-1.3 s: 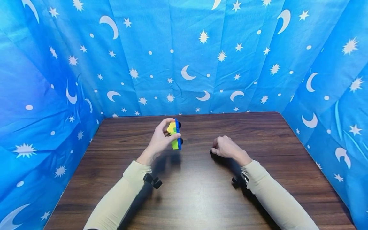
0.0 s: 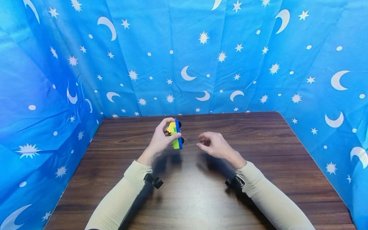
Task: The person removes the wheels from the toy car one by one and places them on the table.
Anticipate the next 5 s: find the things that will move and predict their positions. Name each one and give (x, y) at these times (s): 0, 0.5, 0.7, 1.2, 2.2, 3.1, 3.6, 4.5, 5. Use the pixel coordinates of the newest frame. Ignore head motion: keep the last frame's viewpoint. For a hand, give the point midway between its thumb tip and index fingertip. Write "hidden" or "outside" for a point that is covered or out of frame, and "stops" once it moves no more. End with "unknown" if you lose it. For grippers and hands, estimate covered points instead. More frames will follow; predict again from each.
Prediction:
right hand: (200, 142) (193, 146) (191, 146) (187, 147) (185, 145) (187, 144) (190, 140) stops

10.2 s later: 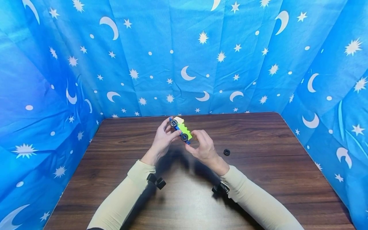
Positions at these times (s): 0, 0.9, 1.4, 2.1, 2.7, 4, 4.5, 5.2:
right hand: (191, 138) (190, 139) (188, 141) (192, 136) (191, 130) (183, 126) (182, 125) (180, 127)

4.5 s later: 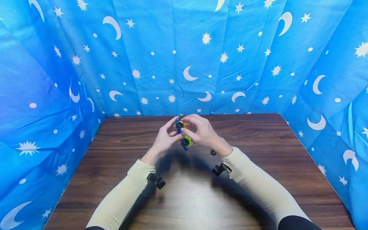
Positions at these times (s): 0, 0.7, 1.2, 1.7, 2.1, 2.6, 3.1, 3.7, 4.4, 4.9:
small black toy wheel: (179, 125) (179, 126) (180, 127) (180, 129) (181, 129) (183, 131) (184, 132) (182, 132) stops
left hand: (184, 125) (184, 126) (185, 127) (185, 128) (186, 129) (187, 131) (189, 133) (184, 130) stops
right hand: (184, 125) (183, 126) (182, 126) (182, 128) (183, 128) (185, 131) (187, 133) (189, 133) (185, 131) (186, 132)

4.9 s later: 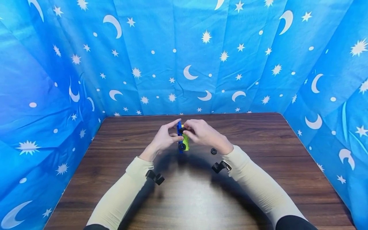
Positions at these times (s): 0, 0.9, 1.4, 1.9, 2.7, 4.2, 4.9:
small black toy wheel: (183, 129) (189, 127) (194, 127) (197, 126) (202, 126) (212, 127) (216, 131)
right hand: (186, 131) (193, 128) (198, 127) (201, 127) (206, 126) (216, 128) (220, 132)

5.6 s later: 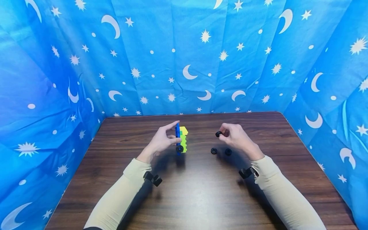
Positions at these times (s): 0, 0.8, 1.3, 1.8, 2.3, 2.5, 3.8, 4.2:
small black toy wheel: (219, 134) (220, 136) (221, 137) (222, 139) (223, 141) (223, 141) (225, 145) (225, 146)
right hand: (222, 135) (225, 137) (225, 138) (226, 140) (227, 141) (228, 142) (230, 143) (230, 145)

